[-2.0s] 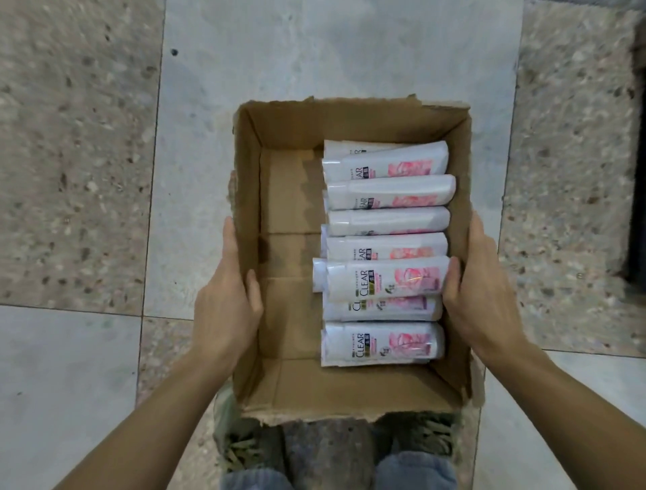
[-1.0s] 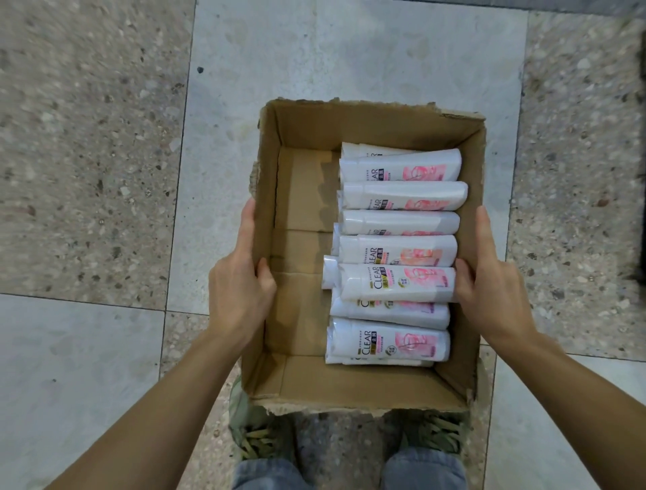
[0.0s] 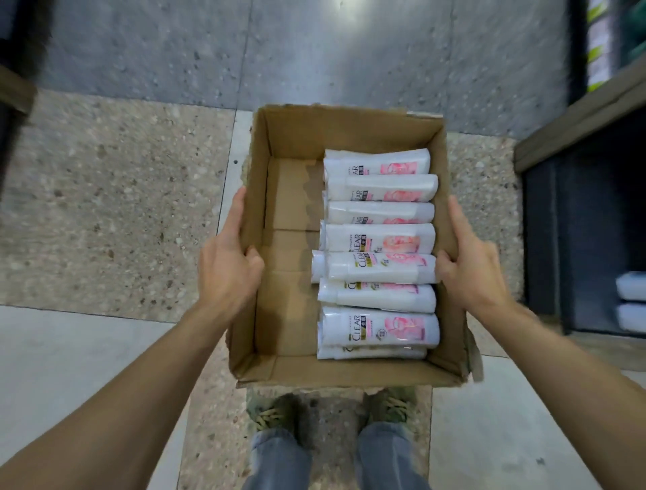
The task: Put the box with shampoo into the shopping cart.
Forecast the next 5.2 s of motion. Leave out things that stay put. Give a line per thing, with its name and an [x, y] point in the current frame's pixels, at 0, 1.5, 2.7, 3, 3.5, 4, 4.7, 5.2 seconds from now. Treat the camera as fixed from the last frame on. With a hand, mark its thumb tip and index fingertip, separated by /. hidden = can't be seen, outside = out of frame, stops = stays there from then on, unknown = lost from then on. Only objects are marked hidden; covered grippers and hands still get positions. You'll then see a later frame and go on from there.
open cardboard box: [348, 248] hidden hidden hidden hidden hidden outside outside
white and pink shampoo bottle: [382, 188] hidden hidden hidden hidden hidden outside outside
white and pink shampoo bottle: [382, 267] hidden hidden hidden hidden hidden outside outside
white and pink shampoo bottle: [381, 212] hidden hidden hidden hidden hidden outside outside
white and pink shampoo bottle: [380, 238] hidden hidden hidden hidden hidden outside outside
white and pink shampoo bottle: [378, 165] hidden hidden hidden hidden hidden outside outside

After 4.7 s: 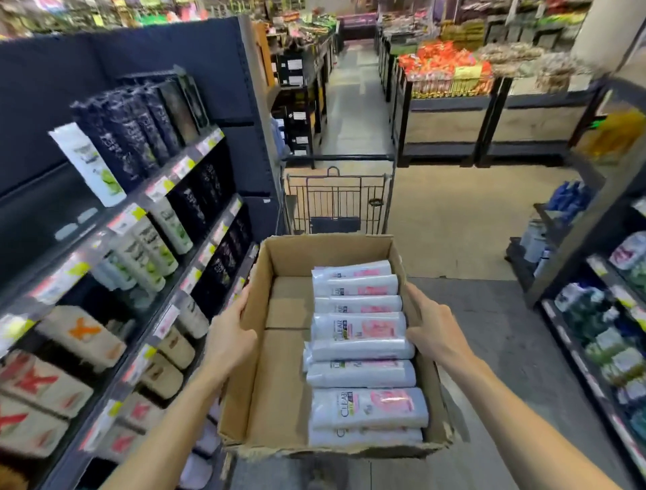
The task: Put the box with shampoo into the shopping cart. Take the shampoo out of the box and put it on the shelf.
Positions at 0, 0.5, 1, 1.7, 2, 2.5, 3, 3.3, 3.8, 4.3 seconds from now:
open cardboard box: [331, 343] [320, 241] [327, 251] [327, 290] [326, 289] [325, 291] [325, 291] [325, 291] [325, 291] hidden
white and pink shampoo bottle: [355, 286] [339, 217] [342, 233] [337, 272] [336, 272] [337, 274] [337, 277] [338, 277] [320, 225] [181, 174]
white and pink shampoo bottle: [361, 350] [337, 247] [339, 253] [334, 290] [334, 291] [335, 291] [337, 295] [340, 299] [306, 242] [161, 194]
white and pink shampoo bottle: [357, 304] [339, 227] [342, 241] [337, 279] [337, 280] [335, 282] [335, 282] [335, 282] hidden hidden
white and pink shampoo bottle: [358, 326] [338, 240] [342, 251] [337, 289] [337, 289] [337, 291] [337, 291] [337, 291] hidden hidden
white and pink shampoo bottle: [351, 271] [338, 214] [343, 231] [337, 270] [337, 270] [338, 271] [338, 271] [338, 271] hidden hidden
left hand: [244, 335]/[254, 279] [268, 239]/[273, 206] [288, 252]/[288, 226] [293, 291]/[291, 272] [293, 296]/[292, 273] [330, 283]/[322, 303] [326, 288]/[317, 301] [335, 285]/[324, 304] [297, 225]/[294, 233] [142, 166]/[144, 162]
right hand: [406, 327]/[395, 281] [363, 233]/[365, 207] [358, 246]/[366, 224] [355, 287]/[357, 268] [353, 284]/[356, 269] [335, 275]/[335, 269] [334, 277]/[336, 272] [338, 278]/[339, 274] [320, 223]/[319, 224] [169, 164]/[161, 173]

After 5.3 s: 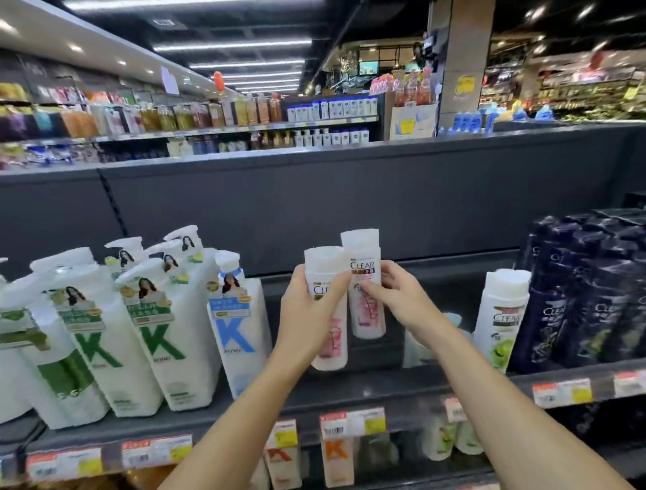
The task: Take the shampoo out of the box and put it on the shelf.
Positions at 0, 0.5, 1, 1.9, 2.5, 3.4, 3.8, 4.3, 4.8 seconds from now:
white and pink shampoo bottle: [365, 284] [334, 262] [339, 272] stops
white and pink shampoo bottle: [327, 308] [306, 298] [305, 300] [298, 282] [299, 278] [302, 273] stops
left hand: [347, 274]/[336, 265] [319, 259]/[309, 257] [320, 263]/[308, 261] [310, 256]/[292, 244] [313, 254]/[289, 239] outside outside outside outside
right hand: [361, 282]/[362, 267] [333, 267]/[333, 251] [338, 276]/[337, 262] [378, 350]/[380, 338] [380, 350]/[380, 336] outside outside outside outside

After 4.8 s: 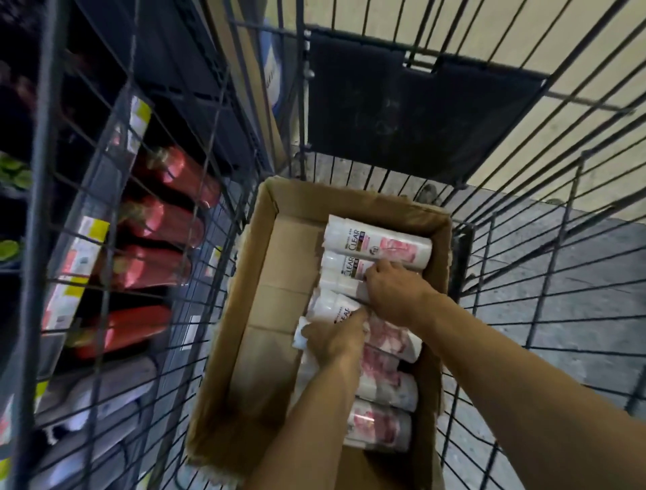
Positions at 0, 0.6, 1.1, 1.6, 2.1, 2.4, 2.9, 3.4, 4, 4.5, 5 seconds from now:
white and pink shampoo bottle: [363, 290] [306, 238] hidden hidden hidden hidden hidden hidden hidden hidden hidden
white and pink shampoo bottle: [363, 324] [221, 321] hidden hidden hidden hidden hidden hidden hidden hidden hidden
left hand: [372, 300]/[335, 317] [240, 295]/[221, 288] unknown
right hand: [372, 293]/[371, 272] [312, 236]/[308, 241] unknown

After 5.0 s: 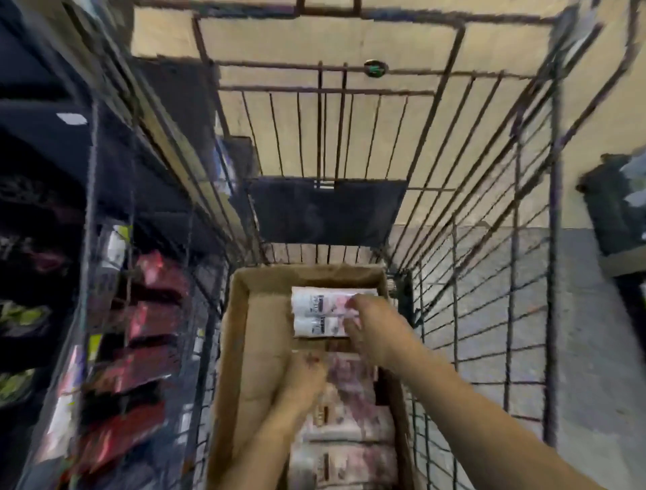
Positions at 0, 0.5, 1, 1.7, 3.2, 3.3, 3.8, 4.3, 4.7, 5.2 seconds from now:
white and pink shampoo bottle: [334, 326] [328, 325] [314, 325] hidden hidden hidden hidden hidden hidden hidden
left hand: [326, 365]/[330, 372] [333, 306]/[322, 318] [317, 307]/[303, 306] unknown
right hand: [344, 320]/[346, 311] [324, 312]/[328, 284] [325, 318]/[334, 300] unknown

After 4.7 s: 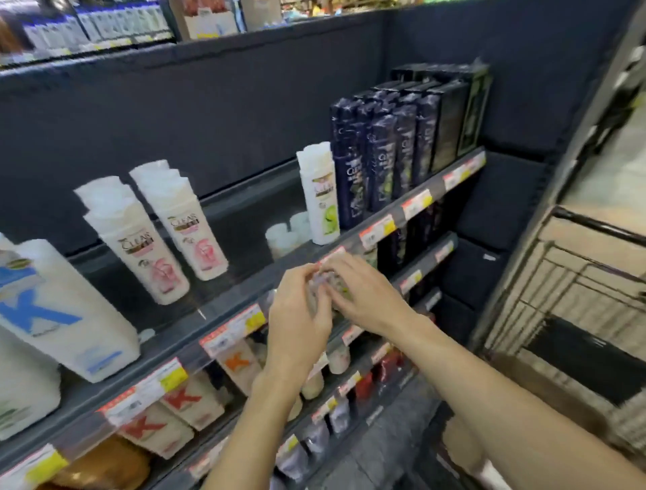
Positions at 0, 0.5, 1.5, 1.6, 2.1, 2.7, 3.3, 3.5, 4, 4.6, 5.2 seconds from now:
white and pink shampoo bottle: hidden [595, 411] [548, 413] [548, 413] [560, 399] [497, 300] [196, 242] stops
white and pink shampoo bottle: [537, 457] [537, 457] [543, 443] [546, 438] [544, 404] [476, 328] [140, 320] [146, 281] [159, 271] [143, 270] [144, 264]
left hand: [321, 285]/[321, 268] [569, 392]/[579, 397] [547, 426]/[518, 427] [550, 422]/[521, 420] [547, 393]/[535, 388] [480, 311]/[462, 290] [159, 270]/[117, 251] [153, 244]/[101, 233] [163, 243]/[119, 231] [148, 235]/[109, 228] [151, 232]/[102, 220]
right hand: [323, 284]/[322, 275] [625, 409]/[624, 418] [546, 411]/[549, 405] [545, 412]/[549, 407] [556, 396]/[562, 392] [494, 310]/[499, 292] [195, 253]/[198, 225] [198, 249]/[200, 224] [197, 245]/[199, 223] [238, 271]/[246, 247] [257, 276]/[259, 264]

